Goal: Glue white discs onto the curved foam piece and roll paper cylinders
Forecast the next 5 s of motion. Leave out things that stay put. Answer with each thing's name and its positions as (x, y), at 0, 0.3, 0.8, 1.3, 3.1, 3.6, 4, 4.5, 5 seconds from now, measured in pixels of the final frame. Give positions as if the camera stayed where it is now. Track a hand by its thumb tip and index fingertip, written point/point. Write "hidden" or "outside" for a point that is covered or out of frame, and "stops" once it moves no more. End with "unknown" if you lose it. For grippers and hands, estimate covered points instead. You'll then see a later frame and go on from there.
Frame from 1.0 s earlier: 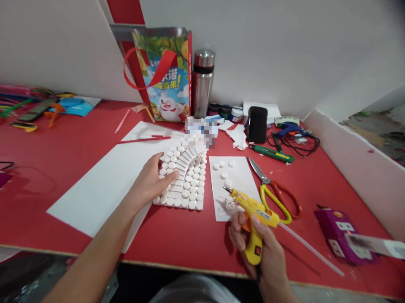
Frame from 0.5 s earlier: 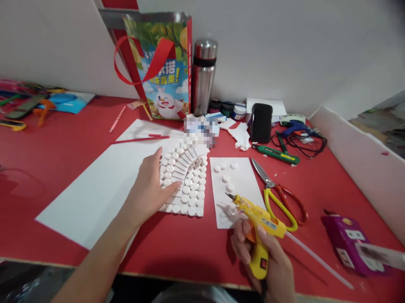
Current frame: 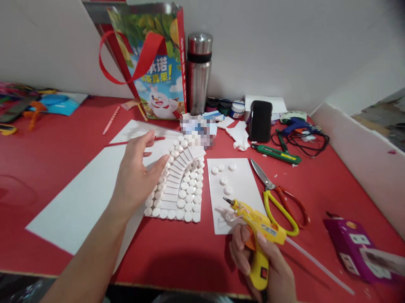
yellow hot glue gun: (261, 231) (260, 230) (260, 230) (261, 231) (270, 233) (269, 235) (268, 240) (268, 244) (300, 252)
curved foam staircase model with white discs: (177, 182) (179, 181) (179, 181) (179, 179) (165, 182) (163, 183) (162, 184) (165, 197) (169, 192)
left hand: (169, 156)/(156, 130) (177, 175)/(156, 150) (177, 169)/(162, 149) (193, 131)/(195, 134) (130, 199)/(124, 203) unknown
right hand: (256, 230)/(245, 241) (256, 230)/(246, 243) (255, 230)/(244, 241) (255, 232)/(245, 242) (265, 233)/(256, 241) (265, 235)/(253, 243) (265, 240)/(254, 246) (265, 244)/(253, 249) (286, 251)/(272, 251)

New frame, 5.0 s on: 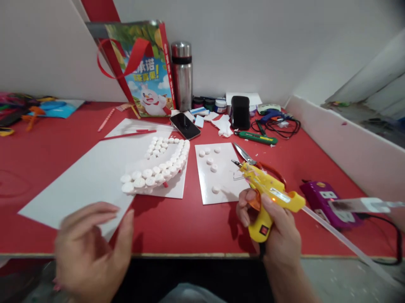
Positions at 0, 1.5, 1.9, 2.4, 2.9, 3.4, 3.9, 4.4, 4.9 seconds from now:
yellow hot glue gun: (268, 191) (276, 192) (278, 209) (255, 213) (252, 211) (254, 215) (254, 217) (250, 210) (248, 212)
small white disc: (218, 150) hidden (211, 189) (202, 193) (201, 193) (200, 192) stops
left hand: (144, 215)/(126, 202) (222, 149)/(224, 149) (212, 192)/(212, 183) (202, 193)/(201, 188) (200, 192)/(200, 188) (199, 193)/(198, 188) (199, 193)/(199, 187) (196, 194)/(195, 188) (198, 198)/(198, 189)
right hand: (258, 193)/(248, 198) (266, 193)/(253, 200) (269, 214)/(256, 216) (240, 217)/(238, 243) (235, 216)/(239, 247) (237, 218)/(245, 253) (234, 221)/(246, 262) (234, 215)/(235, 240) (234, 216)/(240, 245)

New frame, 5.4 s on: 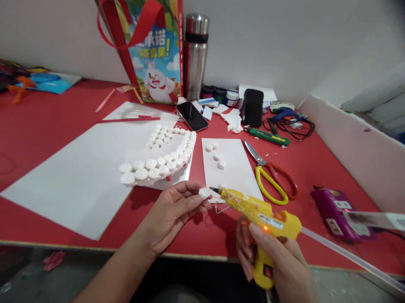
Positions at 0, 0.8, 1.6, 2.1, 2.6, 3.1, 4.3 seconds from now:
small white disc: (205, 193) (154, 186) (160, 184) (160, 183) (158, 183) (157, 183) hidden
left hand: (205, 198)/(201, 191) (155, 191)/(152, 183) (158, 188)/(156, 178) (158, 188)/(159, 177) (156, 186)/(158, 177) (155, 187)/(158, 178) (152, 191)/(162, 180)
right hand: (247, 222)/(249, 251) (248, 217)/(245, 239) (248, 217)/(245, 238) (250, 218)/(248, 238) (250, 216)/(248, 237) stops

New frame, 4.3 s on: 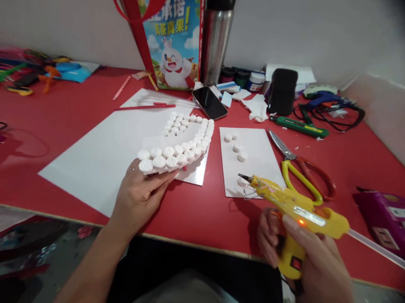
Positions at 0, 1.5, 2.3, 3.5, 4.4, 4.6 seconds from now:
yellow hot glue gun: (299, 212) (330, 211) (316, 216) (327, 231) (323, 227) (319, 230)
left hand: (169, 180)/(179, 169) (248, 185)/(250, 181) (245, 184)/(238, 173) (245, 183)/(245, 172) stops
right hand: (279, 214)/(274, 236) (312, 214)/(295, 215) (294, 219)/(286, 240) (296, 230)/(282, 237) (294, 227)/(289, 266) (291, 223)/(285, 266)

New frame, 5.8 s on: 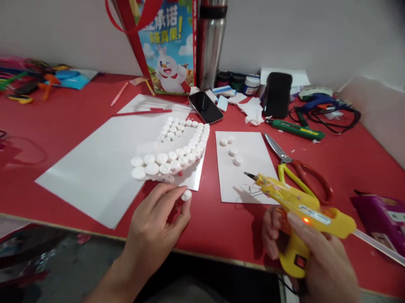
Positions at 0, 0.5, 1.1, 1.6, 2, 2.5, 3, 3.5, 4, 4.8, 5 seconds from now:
yellow hot glue gun: (304, 210) (295, 201) (294, 201) (294, 202) (294, 202) (294, 201) (295, 202) stops
small white disc: (186, 195) (175, 182) stops
left hand: (184, 201)/(188, 188) (175, 187)/(177, 177) (173, 186)/(173, 174) (176, 184)/(175, 176) (173, 184)/(176, 175) (169, 188)/(171, 174) (172, 189)/(176, 176) (171, 186)/(176, 177) (164, 189)/(167, 175) (165, 185)/(162, 175) (169, 185)/(152, 166)
right hand: (281, 211)/(273, 230) (276, 205)/(269, 221) (276, 205)/(270, 219) (276, 204)/(270, 218) (276, 205)/(271, 219) (275, 205)/(270, 218) (276, 205)/(271, 218) (277, 206)/(271, 218) (277, 204)/(271, 219) (278, 205)/(269, 219) (281, 206)/(270, 223)

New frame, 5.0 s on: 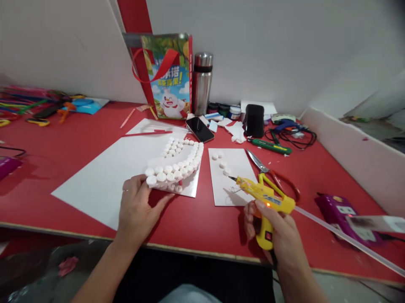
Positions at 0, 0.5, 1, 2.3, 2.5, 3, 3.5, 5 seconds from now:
yellow hot glue gun: (268, 199) (249, 156) (228, 155) (281, 145) (276, 148) (280, 152) (280, 152) (265, 163)
curved foam staircase model with white discs: (178, 165) (177, 164) (176, 164) (183, 154) stops
small white disc: (227, 172) (227, 172) (227, 172) (227, 172) (227, 172) (227, 175) (227, 180) (223, 175)
left hand: (172, 192)/(159, 177) (178, 183)/(160, 161) (175, 178)/(156, 156) (169, 175)/(153, 154) (177, 206)/(178, 203) (230, 176)/(231, 171) (230, 180)/(227, 178) (228, 180)/(228, 171)
right hand: (257, 202)/(251, 217) (245, 154)/(238, 161) (223, 151)/(219, 156) (273, 141)/(267, 146) (270, 146)/(263, 151) (274, 149)/(266, 154) (274, 152)/(265, 157) (252, 166)/(247, 172)

